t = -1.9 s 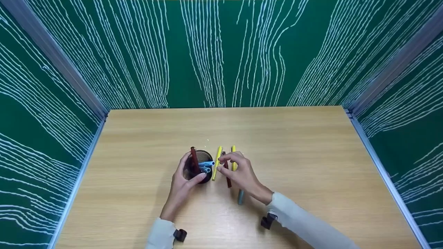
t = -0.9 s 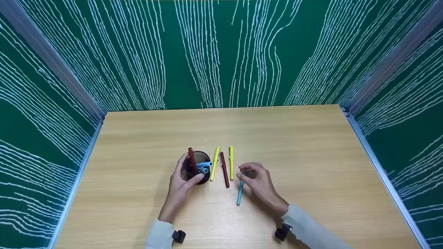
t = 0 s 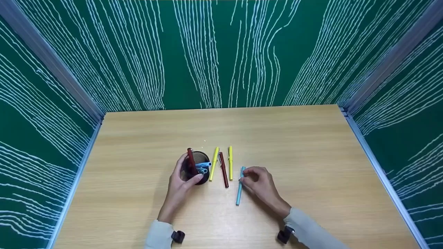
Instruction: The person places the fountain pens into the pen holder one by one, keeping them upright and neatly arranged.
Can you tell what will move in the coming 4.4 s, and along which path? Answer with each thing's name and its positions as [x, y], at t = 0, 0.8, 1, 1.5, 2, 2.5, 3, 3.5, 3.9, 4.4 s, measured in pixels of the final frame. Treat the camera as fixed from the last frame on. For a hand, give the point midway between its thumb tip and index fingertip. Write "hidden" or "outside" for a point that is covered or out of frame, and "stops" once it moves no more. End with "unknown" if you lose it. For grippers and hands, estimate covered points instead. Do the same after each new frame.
light blue fountain pen: [240, 186] [243, 185] [244, 179] [251, 178] [253, 173] [254, 169] [248, 161] [246, 158] [241, 157] [234, 156]
right hand: [251, 175] [248, 175] [250, 176] [255, 175] [257, 170] [256, 166] [256, 163] [254, 158] [249, 157] [243, 154]

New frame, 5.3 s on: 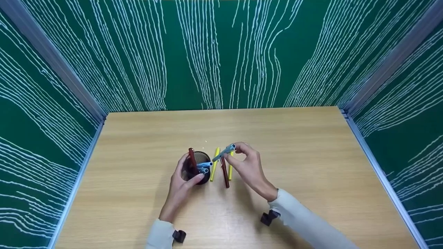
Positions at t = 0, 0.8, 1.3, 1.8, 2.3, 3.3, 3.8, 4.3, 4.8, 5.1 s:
light blue fountain pen: [223, 154] [214, 158] [210, 160] [201, 159] stops
yellow fountain pen: [231, 165] [231, 165] [231, 165] [231, 165] [231, 165] [231, 165] [231, 163] [232, 162] [242, 159] [242, 158]
right hand: [234, 152] [226, 157] [226, 158] [228, 159] [236, 162] [241, 160] [239, 155] [240, 155] [247, 158] [248, 159]

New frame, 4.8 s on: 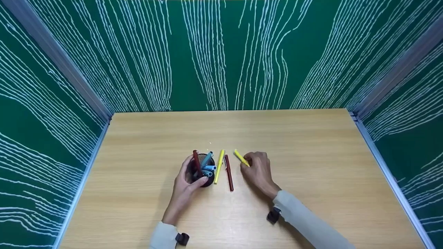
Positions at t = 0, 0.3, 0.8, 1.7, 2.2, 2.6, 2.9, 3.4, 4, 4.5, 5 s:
yellow fountain pen: [246, 163] [246, 162] [242, 160] [253, 165] [262, 165] [266, 165] [265, 164] [262, 161] [259, 160] [257, 161] [252, 159]
right hand: [252, 161] [253, 162] [249, 160] [257, 164] [265, 163] [268, 162] [268, 162] [266, 160] [264, 158] [263, 156] [261, 156]

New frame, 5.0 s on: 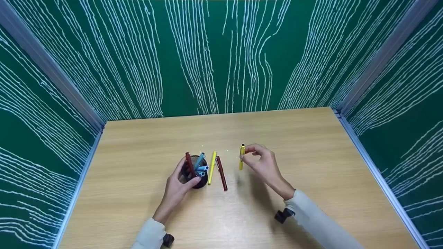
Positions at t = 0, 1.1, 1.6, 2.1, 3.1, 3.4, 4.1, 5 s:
yellow fountain pen: [242, 157] [229, 151] [219, 151] [213, 154] [201, 162] stops
right hand: [251, 154] [239, 148] [230, 147] [223, 150] [223, 156] [226, 158] [230, 165] [228, 167]

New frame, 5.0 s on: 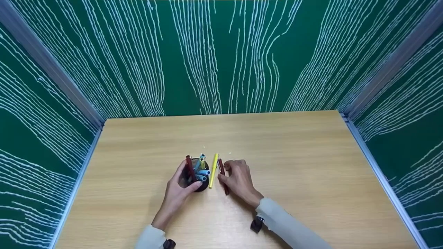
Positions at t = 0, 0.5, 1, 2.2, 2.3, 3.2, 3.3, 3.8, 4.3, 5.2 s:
dark red fountain pen: [224, 176] [227, 172] [239, 173] [245, 172] [245, 172] [236, 168] [235, 167] [230, 161] [220, 161] [208, 169]
right hand: [230, 170] [233, 169] [245, 173] [253, 172] [253, 172] [244, 166] [243, 165] [238, 161] [230, 159] [219, 167]

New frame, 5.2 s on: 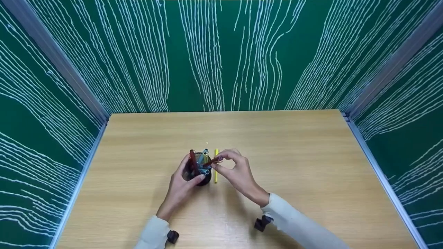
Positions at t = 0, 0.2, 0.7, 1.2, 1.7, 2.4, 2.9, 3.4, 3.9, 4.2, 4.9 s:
dark red fountain pen: [211, 163] [210, 163] [208, 164] [196, 164] stops
yellow fountain pen: [216, 167] [216, 167] [216, 167] [216, 167] [216, 167] [216, 167] [216, 165] [219, 165] [229, 165] [236, 170] [242, 171]
right hand: [222, 161] [220, 161] [218, 162] [220, 160] [225, 160] [227, 161] [226, 161] [226, 161] [236, 164] [243, 169] [247, 170]

